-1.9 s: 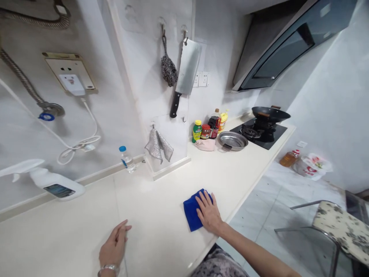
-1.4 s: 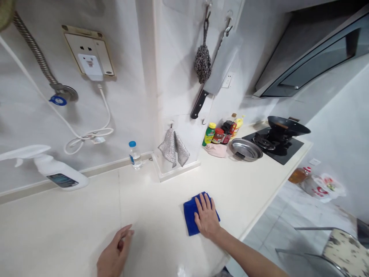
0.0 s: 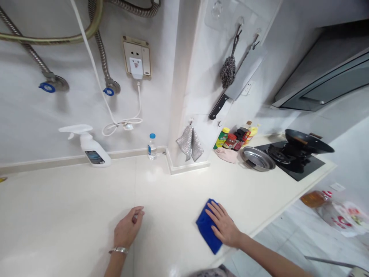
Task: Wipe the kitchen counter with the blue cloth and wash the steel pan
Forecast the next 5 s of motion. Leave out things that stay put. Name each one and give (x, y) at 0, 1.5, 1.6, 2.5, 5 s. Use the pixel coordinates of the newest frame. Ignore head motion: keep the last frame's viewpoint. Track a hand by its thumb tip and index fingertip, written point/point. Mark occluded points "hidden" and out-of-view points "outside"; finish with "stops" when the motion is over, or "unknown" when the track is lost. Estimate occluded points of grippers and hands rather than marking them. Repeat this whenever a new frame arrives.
blue cloth: (210, 225) (154, 175) (154, 174) (168, 215) (130, 170)
right hand: (212, 228)/(205, 211) (152, 176)/(154, 166) (152, 175)/(154, 165) (191, 215)/(187, 202) (222, 224)/(217, 209)

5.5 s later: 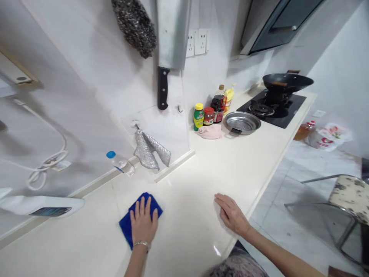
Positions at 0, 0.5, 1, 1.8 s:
blue cloth: (140, 219) (202, 226) (196, 264) outside
left hand: (153, 210)/(149, 198) (216, 226)/(214, 208) (211, 269)/(212, 247) outside

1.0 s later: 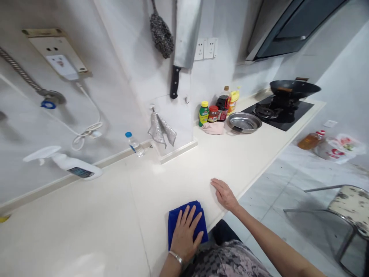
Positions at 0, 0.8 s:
blue cloth: (187, 226) outside
left hand: (199, 231)/(202, 213) (87, 272)/(73, 270)

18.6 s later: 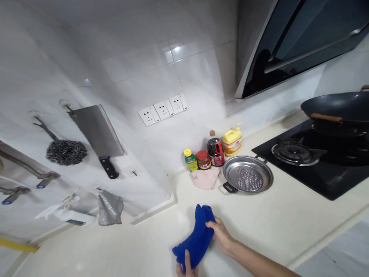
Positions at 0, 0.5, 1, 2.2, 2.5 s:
blue cloth: (197, 239) (204, 243) (195, 250) (201, 250) (201, 250)
left hand: (193, 251)/(186, 250) (196, 270)/(185, 267) outside/(185, 274) (183, 235)/(185, 240) (182, 233)/(183, 248)

